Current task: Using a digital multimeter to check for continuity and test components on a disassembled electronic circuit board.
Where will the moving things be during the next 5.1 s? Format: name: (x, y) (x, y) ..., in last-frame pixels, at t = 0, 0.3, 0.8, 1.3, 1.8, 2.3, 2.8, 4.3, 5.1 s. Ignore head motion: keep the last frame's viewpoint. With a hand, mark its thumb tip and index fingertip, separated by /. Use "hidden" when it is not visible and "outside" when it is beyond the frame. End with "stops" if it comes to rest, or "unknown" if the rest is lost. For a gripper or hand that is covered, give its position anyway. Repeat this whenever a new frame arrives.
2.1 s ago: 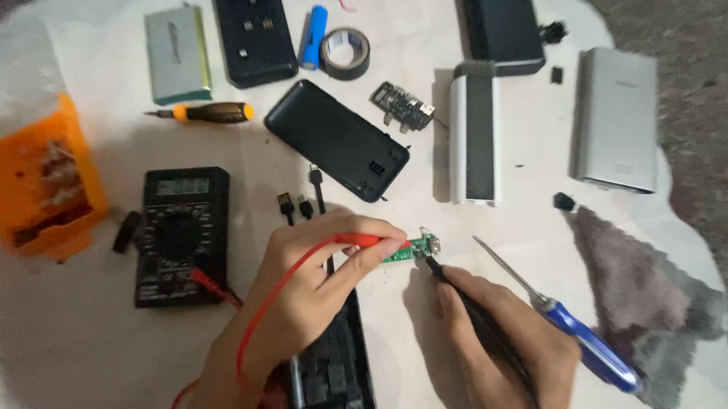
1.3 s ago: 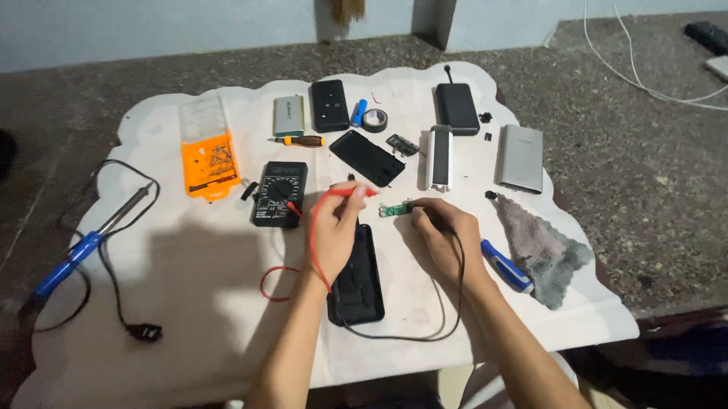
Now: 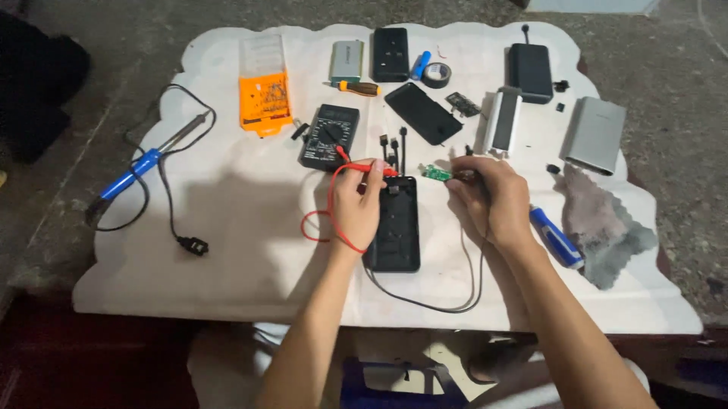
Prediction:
red multimeter probe: (371, 169) (371, 175) (409, 119) (407, 128) stops
black multimeter probe: (479, 182) (493, 198) (480, 155) (470, 154) (474, 153) (477, 147) (492, 137) (484, 140) (468, 142)
small green circuit board: (437, 174) (448, 192) (436, 161) (443, 155) (434, 146) (436, 142) (438, 142) (437, 150) (433, 149)
left hand: (378, 163)/(384, 163) (376, 169)/(381, 170) (415, 114)/(421, 119) (417, 121)/(413, 144) (417, 121)/(411, 138) (416, 122)/(411, 139) (417, 120)/(413, 138) (418, 118)/(417, 131) (420, 124)/(414, 137)
right hand: (448, 179)/(450, 162) (464, 189)/(458, 179) (457, 151)/(450, 143) (480, 178)/(441, 140) (470, 159)/(445, 139) (475, 161)/(448, 142) (480, 127)/(468, 109) (461, 130)/(450, 142) (449, 135)/(442, 142)

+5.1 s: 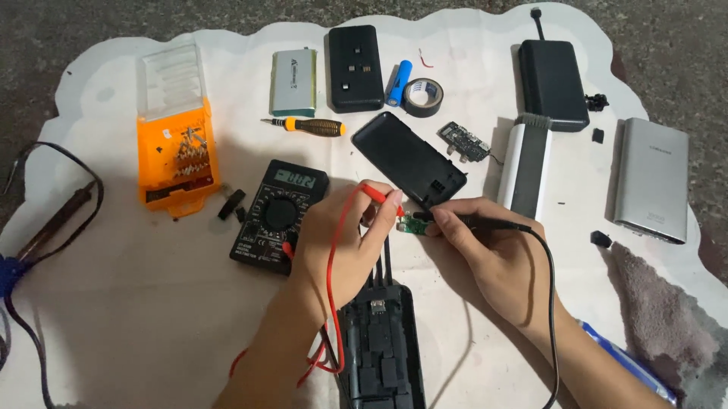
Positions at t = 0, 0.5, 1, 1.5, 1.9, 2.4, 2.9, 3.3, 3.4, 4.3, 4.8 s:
black multimeter probe: (469, 220) (470, 222) (483, 217) (543, 224) (522, 227) (523, 223) (503, 220) (516, 222) (513, 223) (493, 223) (496, 233)
left hand: (396, 199)/(389, 211) (390, 199)/(385, 209) (391, 198)/(390, 208) (395, 198)/(391, 216) (398, 205)/(392, 216) (398, 207)/(389, 218) (397, 205)/(389, 219) (393, 203)/(389, 223) (394, 201)/(386, 224) (393, 204)/(385, 225) (393, 202)/(383, 230)
right hand: (440, 214)/(430, 215) (444, 214)/(434, 217) (456, 205)/(441, 215) (513, 203)/(501, 222) (495, 212)/(481, 232) (493, 209)/(481, 228) (473, 214)/(474, 230) (487, 211)/(480, 247) (484, 212)/(478, 240) (467, 219)/(474, 239) (454, 254)/(463, 231)

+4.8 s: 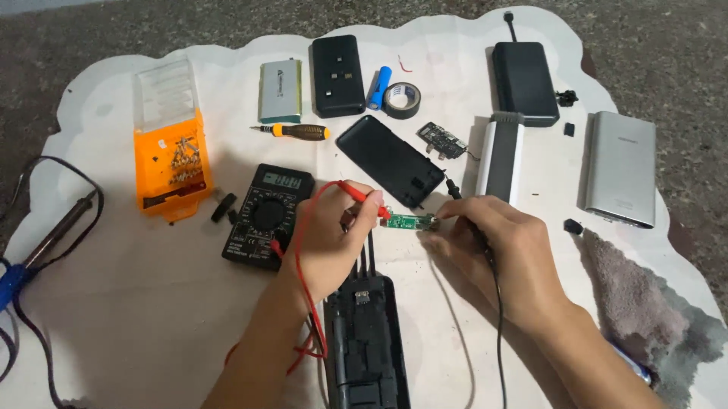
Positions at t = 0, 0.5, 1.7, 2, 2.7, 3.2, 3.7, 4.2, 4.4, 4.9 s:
red multimeter probe: (364, 200) (365, 202) (377, 206) (378, 207) (380, 206) (382, 206) (381, 207) (377, 205) stops
black multimeter probe: (470, 220) (469, 223) (491, 216) (482, 224) (475, 226) (469, 228) stops
left hand: (374, 195)/(367, 222) (377, 198)/(375, 221) (389, 200)/(390, 223) (393, 205)/(394, 218) (393, 204)/(392, 214) (394, 203)/(391, 215) (393, 206)/(388, 216) (390, 202)/(387, 215) (387, 200)/(389, 220) (391, 200)/(388, 213)
right hand: (432, 242)/(440, 220) (437, 232)/(433, 221) (479, 198)/(448, 178) (452, 218)/(448, 214) (445, 224)/(440, 226) (438, 227)/(432, 229) stops

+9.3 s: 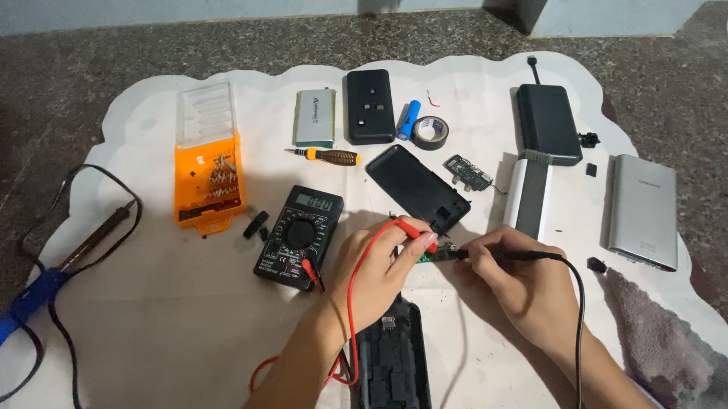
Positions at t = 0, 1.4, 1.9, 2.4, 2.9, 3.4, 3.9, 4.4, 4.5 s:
left hand: (426, 240)/(428, 238) (426, 236)/(425, 240) (424, 237)/(424, 239) (427, 237)/(426, 241) (426, 234)/(429, 239) (426, 235)/(425, 239) (414, 230)/(414, 241) (415, 235)/(409, 248) (415, 235)/(405, 248)
right hand: (474, 251)/(470, 260) (470, 243)/(469, 260) (470, 243)/(467, 256) (468, 244)/(469, 258) (472, 242)/(468, 255) (469, 245)/(468, 255) (468, 246)/(469, 258) (458, 253)/(459, 269) (459, 254)/(460, 267)

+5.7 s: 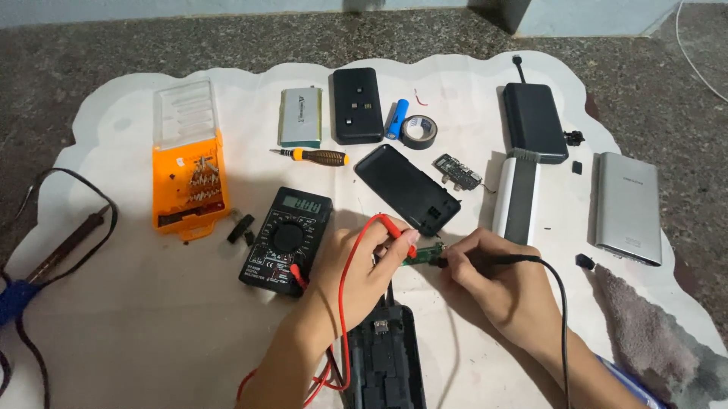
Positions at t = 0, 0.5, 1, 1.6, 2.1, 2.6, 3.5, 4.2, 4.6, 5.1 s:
red multimeter probe: (398, 235) (398, 237) (398, 235) (398, 236) (397, 236) (397, 237) (397, 237) (383, 233) stops
left hand: (412, 237)/(407, 247) (411, 238)/(408, 246) (412, 237)/(407, 243) (408, 237)/(408, 244) (409, 237)/(406, 246) (409, 238)/(406, 250) (410, 237)/(407, 246) (395, 234)/(386, 247) (396, 233)/(392, 251) (396, 233)/(392, 244)
right hand: (446, 255)/(450, 271) (449, 254)/(450, 269) (449, 257)/(456, 274) (456, 256)/(456, 270) (453, 257)/(454, 271) (459, 248)/(456, 262) (455, 251)/(452, 263) (450, 250)/(442, 262) (437, 260)/(428, 258) (437, 263)/(429, 261)

